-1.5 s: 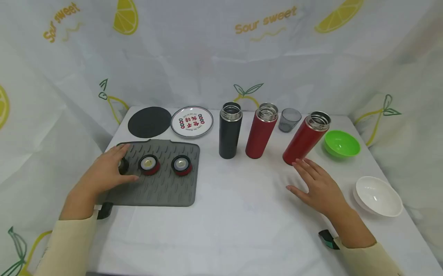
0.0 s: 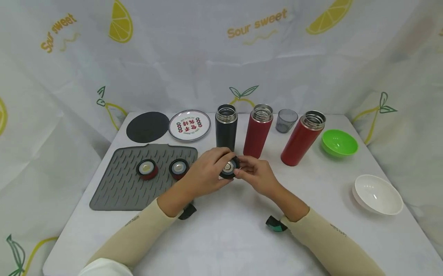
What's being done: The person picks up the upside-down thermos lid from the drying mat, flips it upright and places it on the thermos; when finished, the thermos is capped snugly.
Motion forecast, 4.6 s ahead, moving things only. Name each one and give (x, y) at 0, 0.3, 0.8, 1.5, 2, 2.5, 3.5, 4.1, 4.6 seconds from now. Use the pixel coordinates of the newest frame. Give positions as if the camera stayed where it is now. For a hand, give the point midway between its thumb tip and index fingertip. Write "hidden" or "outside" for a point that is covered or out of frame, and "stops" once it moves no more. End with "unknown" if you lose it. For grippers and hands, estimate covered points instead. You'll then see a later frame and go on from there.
black thermos lid: (229, 166) (227, 162) (220, 158) (210, 105) (215, 108) (217, 114) stops
black thermos bottle: (226, 132) (226, 132) (226, 132) (225, 133) (217, 138) stops
left hand: (239, 167) (230, 159) (224, 157) (216, 106) (220, 107) (221, 113) (225, 108) (222, 109) (214, 113)
right hand: (239, 166) (239, 164) (235, 162) (232, 130) (224, 133) stops

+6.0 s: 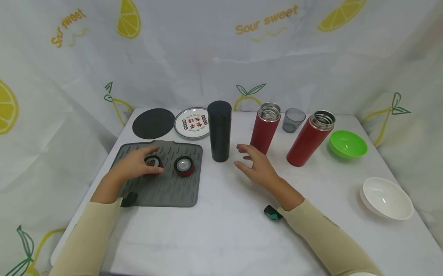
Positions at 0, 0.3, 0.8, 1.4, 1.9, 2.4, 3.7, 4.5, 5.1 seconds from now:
red thermos lid: (153, 163) (158, 160) (238, 168) (255, 157) (273, 128) (273, 109) (276, 113) stops
red thermos bottle: (264, 132) (264, 132) (264, 132) (264, 132) (261, 143) (263, 140) stops
left hand: (166, 158) (167, 158) (247, 168) (253, 155) (274, 127) (276, 106) (277, 113) (276, 109) (268, 112)
right hand: (240, 155) (247, 160) (249, 165) (261, 157) (278, 134) (270, 136) stops

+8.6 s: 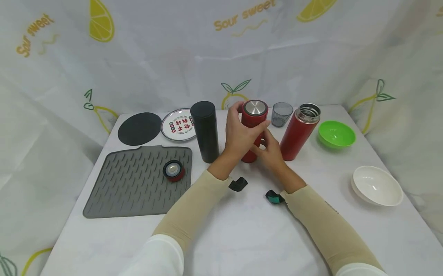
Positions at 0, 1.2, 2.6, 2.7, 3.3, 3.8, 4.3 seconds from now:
red thermos lid: (174, 170) (173, 171) (229, 160) (234, 160) (304, 134) (313, 111) (309, 109)
left hand: (263, 111) (175, 174) (235, 157) (239, 157) (309, 133) (319, 109) (317, 107)
right hand: (256, 134) (262, 139) (243, 160) (247, 159) (323, 116) (310, 122) (308, 121)

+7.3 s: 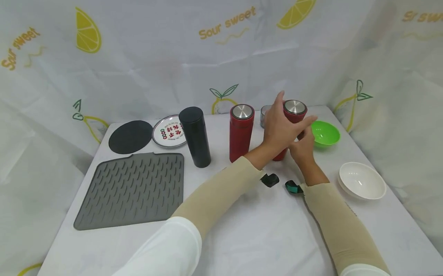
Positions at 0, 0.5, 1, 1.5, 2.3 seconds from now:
left hand: (303, 102) (291, 108) (300, 110) stops

